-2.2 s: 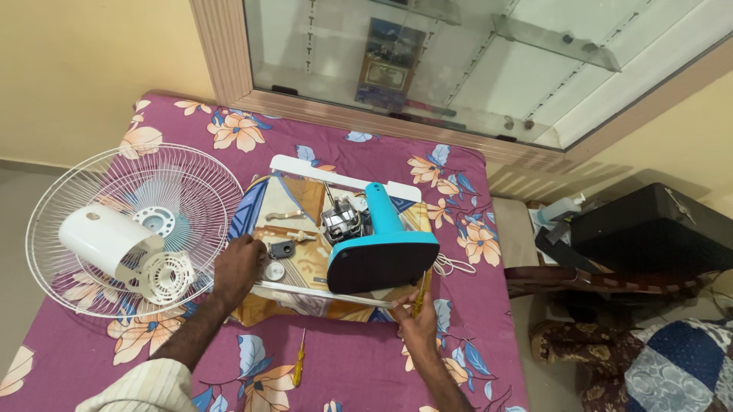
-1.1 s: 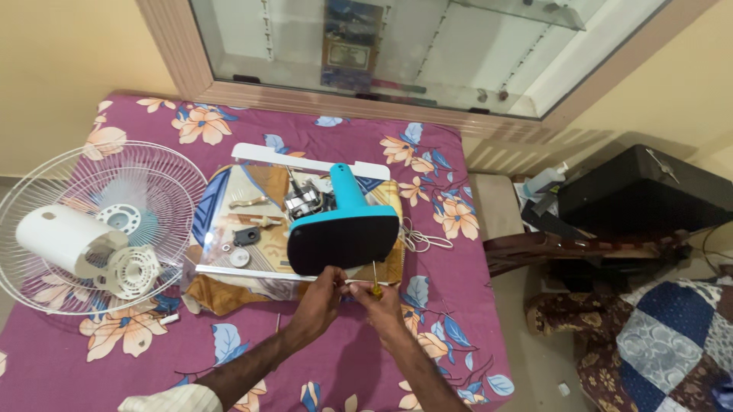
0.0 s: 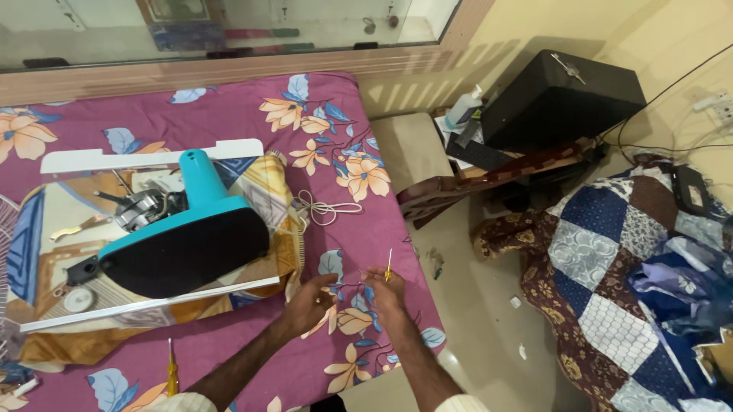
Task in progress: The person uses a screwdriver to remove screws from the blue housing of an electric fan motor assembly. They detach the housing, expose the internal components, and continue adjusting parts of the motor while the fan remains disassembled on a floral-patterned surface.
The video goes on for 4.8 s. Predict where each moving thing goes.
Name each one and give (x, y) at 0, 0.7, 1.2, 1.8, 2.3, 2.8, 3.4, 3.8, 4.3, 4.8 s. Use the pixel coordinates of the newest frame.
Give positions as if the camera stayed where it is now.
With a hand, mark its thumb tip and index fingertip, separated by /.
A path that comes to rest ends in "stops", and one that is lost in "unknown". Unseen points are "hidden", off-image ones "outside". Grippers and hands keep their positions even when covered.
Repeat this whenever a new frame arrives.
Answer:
blue fan base housing: (192, 229) (192, 229) (192, 229) (192, 229) (236, 222) (292, 208) (324, 193) (320, 190) (317, 193) (292, 145)
yellow-handled screwdriver: (388, 269) (388, 282) (363, 282) (271, 271) (249, 252) hidden hidden hidden hidden (323, 189)
white plastic neck joint: (167, 183) (167, 183) (167, 183) (167, 183) (182, 182) (206, 184) (226, 189) (221, 186) (214, 178) (191, 189)
left hand: (338, 298)/(338, 274) (329, 301)/(329, 287) (300, 312)/(301, 303) (133, 297)/(81, 270) (186, 291)/(171, 266) (281, 292)/(274, 256) (231, 301)/(227, 288) (205, 301)/(204, 290) (179, 266)/(179, 252) (210, 235)/(203, 212)
right hand: (362, 277)/(367, 268) (378, 297)/(372, 284) (357, 289)/(359, 291) (247, 270)/(267, 267) (178, 267)/(244, 256) (290, 230)/(327, 225) (346, 222)/(347, 204) (334, 207)/(363, 188) (322, 202)/(353, 185) (296, 182)/(317, 185)

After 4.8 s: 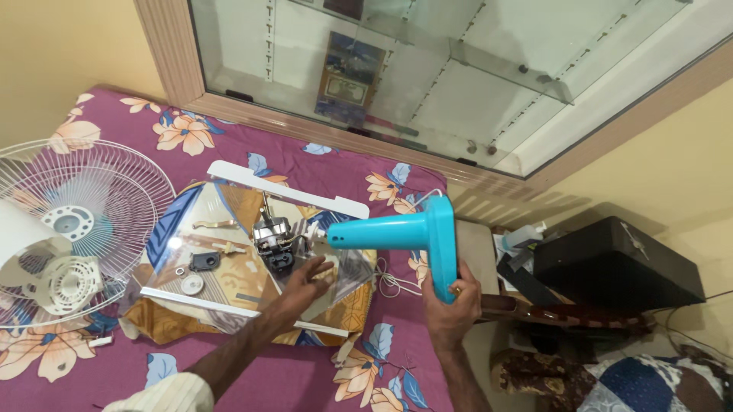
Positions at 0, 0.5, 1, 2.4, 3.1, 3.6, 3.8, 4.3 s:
blue fan base housing: (424, 238) (412, 272) (401, 274) (400, 272) (414, 237) (416, 228) (415, 227) (417, 239)
yellow-handled screwdriver: (454, 288) (469, 296) (453, 290) (451, 289) (443, 299) (446, 292) (446, 290) (458, 282)
white plastic neck joint: (315, 237) (328, 237) (327, 253) (304, 255) hidden hidden hidden hidden
left hand: (327, 283)/(322, 260) (342, 269)/(344, 251) (346, 285)/(352, 265) (315, 270)/(312, 268) (326, 263)/(329, 240) (325, 260)/(322, 237) (327, 261)/(330, 236) (324, 255)/(320, 238)
right hand: (429, 273)/(453, 285) (429, 290)/(455, 293) (416, 293)/(438, 291) (411, 291)/(437, 285) (420, 277)/(438, 293) (421, 270)/(438, 285) (422, 267)/(437, 284) (424, 273)/(449, 269)

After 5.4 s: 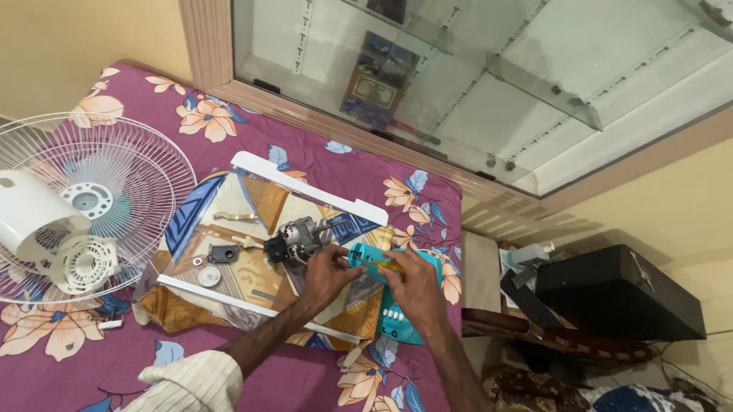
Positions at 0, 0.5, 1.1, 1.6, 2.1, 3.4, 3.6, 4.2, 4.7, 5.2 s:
yellow-handled screwdriver: (387, 265) (370, 254) (369, 255) (384, 251) (394, 260) (412, 275) (399, 277) (377, 281) (411, 278) (419, 279)
metal fan motor: (293, 241) (293, 241) (293, 241) (293, 241) (293, 241) (293, 242) (292, 242) (294, 240) (302, 247) (305, 251)
left hand: (363, 270)/(348, 255) (360, 272)/(347, 257) (362, 270)/(347, 254) (362, 269)/(348, 253) (360, 269)/(345, 253) (367, 256)/(357, 263) (363, 255)/(354, 261) (358, 262)/(350, 266) (387, 263)/(380, 270) (388, 269)/(386, 263)
right hand: (382, 273)/(385, 256) (363, 259)/(365, 250) (366, 260)/(362, 250) (380, 256)/(380, 245) (389, 266)/(390, 255) (402, 277)/(406, 261) (394, 284)/(392, 267) (359, 285)/(369, 249) (388, 284)/(392, 246) (401, 287)/(401, 249)

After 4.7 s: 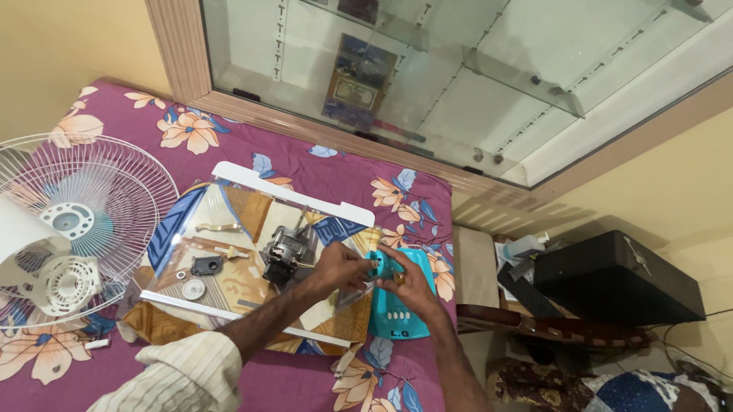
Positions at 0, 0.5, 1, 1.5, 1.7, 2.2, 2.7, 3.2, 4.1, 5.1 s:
blue fan base housing: (401, 290) (398, 293) (397, 292) (398, 294) (400, 297) (402, 309) (399, 290) (393, 295) stops
yellow-handled screwdriver: (397, 277) (406, 277) (407, 279) (395, 279) (385, 283) (363, 294) (362, 307) (384, 285) (364, 283) (368, 276)
left hand: (373, 263)/(367, 271) (374, 269)/(373, 264) (373, 284)/(381, 262) (375, 286)/(365, 253) (371, 289)/(363, 252) (358, 292)/(356, 258) (355, 304)/(359, 268) (344, 297)/(347, 269) (342, 297)/(348, 271) (341, 288)/(346, 260)
right hand: (375, 285)/(378, 246) (388, 287)/(387, 249) (387, 288)/(386, 251) (373, 285)/(379, 247) (372, 286)/(381, 254) (371, 290)/(375, 260) (374, 300)/(370, 274) (386, 288)/(382, 272) (365, 284)/(362, 274) (375, 274)/(372, 268)

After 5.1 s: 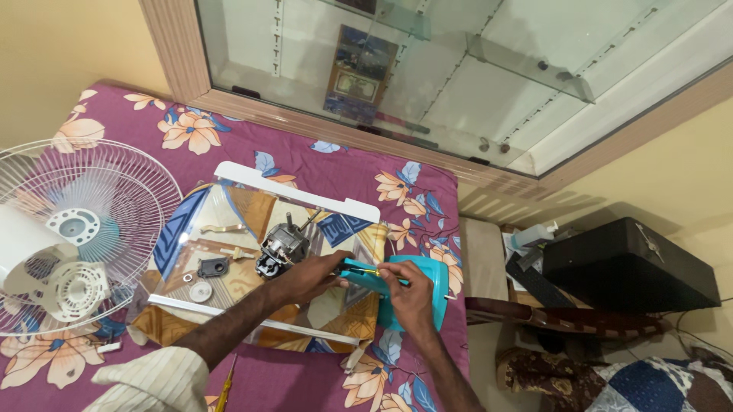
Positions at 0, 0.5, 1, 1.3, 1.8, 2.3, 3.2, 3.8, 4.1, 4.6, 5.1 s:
blue fan base housing: (401, 287) (402, 284) (405, 291) (407, 281) (405, 296) (403, 293) (406, 300) (412, 305) (413, 305) (411, 302) (411, 293)
yellow-handled screwdriver: (376, 272) (392, 270) (405, 291) (399, 306) (401, 273) (398, 263) (401, 271) (407, 278) (408, 278) (405, 278) (408, 269)
left hand: (349, 284)/(352, 256) (340, 260)/(345, 245) (344, 264)/(347, 267) (345, 272)/(347, 274) (340, 267)/(349, 252) (331, 265)/(338, 245) (328, 288)/(346, 269) (347, 294)/(349, 272) (352, 294)/(354, 279) (342, 280)/(349, 269) (348, 279)/(352, 264)
right hand: (382, 270)/(379, 264) (404, 266)/(398, 268) (382, 301)/(401, 288) (400, 311)/(399, 296) (389, 297)/(399, 274) (380, 291)/(394, 267) (385, 297)/(391, 275) (389, 304)/(403, 286) (391, 304)/(406, 288) (387, 303)/(403, 285) (390, 299)/(401, 276)

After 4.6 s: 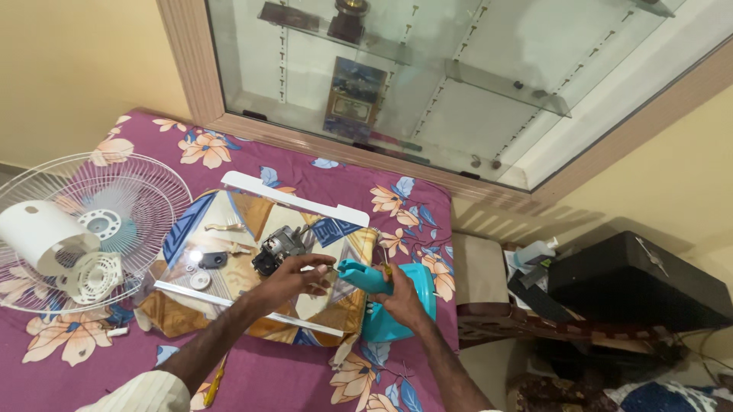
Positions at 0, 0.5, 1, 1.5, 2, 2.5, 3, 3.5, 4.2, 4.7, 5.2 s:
blue fan base housing: (392, 295) (391, 285) (390, 285) (394, 285) (393, 288) (389, 288) (391, 289) (396, 291) (393, 272) stops
yellow-handled screwdriver: (386, 272) (388, 263) (391, 264) (392, 264) (391, 265) (384, 264) (385, 286) (397, 287) (395, 289) (391, 285) (391, 279)
left hand: (324, 268)/(334, 263) (332, 270)/(337, 259) (336, 272)/(341, 258) (341, 272)/(348, 261) (343, 270)/(347, 266) (337, 264)/(342, 256) (346, 289)/(352, 274) (356, 290)/(360, 276) (345, 290)/(355, 278) (351, 292)/(359, 279) (361, 284)/(365, 271)
right hand: (370, 296)/(384, 279) (372, 291)/(382, 270) (373, 292)/(381, 267) (376, 297)/(376, 266) (376, 297)/(379, 270) (369, 294)/(377, 270) (363, 300)/(372, 272) (362, 301)/(388, 278) (371, 292)/(386, 286) (371, 291)/(384, 278) (369, 287)/(382, 266)

